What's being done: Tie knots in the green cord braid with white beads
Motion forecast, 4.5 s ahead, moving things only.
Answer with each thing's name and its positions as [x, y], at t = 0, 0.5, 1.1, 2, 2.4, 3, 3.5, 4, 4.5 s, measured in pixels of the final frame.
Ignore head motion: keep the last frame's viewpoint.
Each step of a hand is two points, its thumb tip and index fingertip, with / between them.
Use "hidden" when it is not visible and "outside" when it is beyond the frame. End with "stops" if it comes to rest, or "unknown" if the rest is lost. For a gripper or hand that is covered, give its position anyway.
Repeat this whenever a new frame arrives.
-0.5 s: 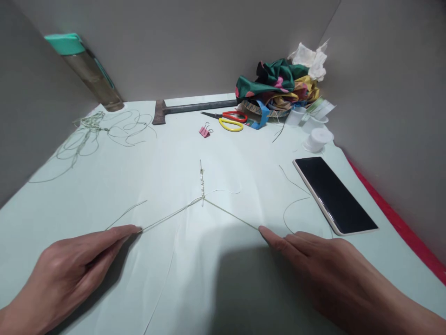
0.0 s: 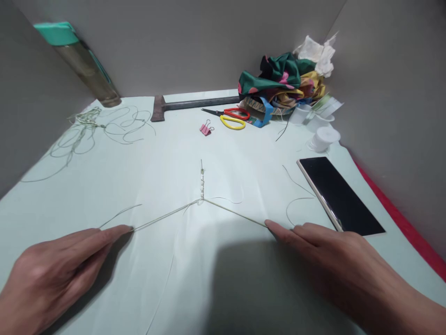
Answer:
right hand: [321, 249]/[264, 228] [262, 223]/[252, 230] [223, 201]/[216, 211] [223, 192]/[211, 197] [214, 194]/[208, 197] [218, 191]/[212, 204] [227, 186]/[217, 196] [236, 182]/[226, 192] [239, 182]/[231, 188]

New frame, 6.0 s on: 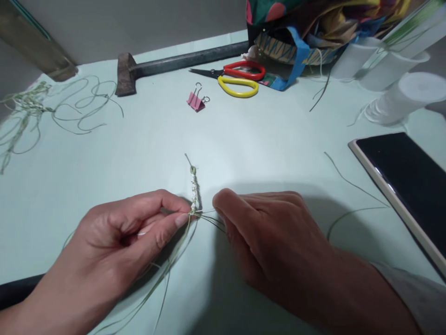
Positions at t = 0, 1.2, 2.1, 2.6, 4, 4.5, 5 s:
green cord braid with white beads: [194, 195] [195, 196] [194, 196] [193, 193] [184, 208] [183, 204] [182, 205]
left hand: [193, 219]/[186, 232] [183, 214]/[176, 228] [180, 216]/[174, 238] unknown
right hand: [237, 216]/[227, 243] [223, 203]/[214, 226] [231, 197]/[217, 230] [221, 219]/[208, 231] [306, 318]/outside outside [307, 292]/outside

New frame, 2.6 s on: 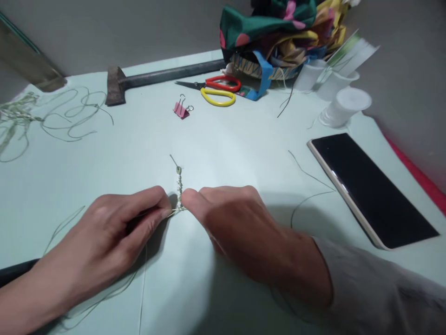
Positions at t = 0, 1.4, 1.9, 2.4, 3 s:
green cord braid with white beads: [180, 191] [169, 201] [169, 198] [168, 199] [172, 193]
right hand: [204, 211]/[193, 223] [270, 282]/[294, 324] [300, 299]/outside [266, 257]/[267, 293] [206, 221]/[201, 247]

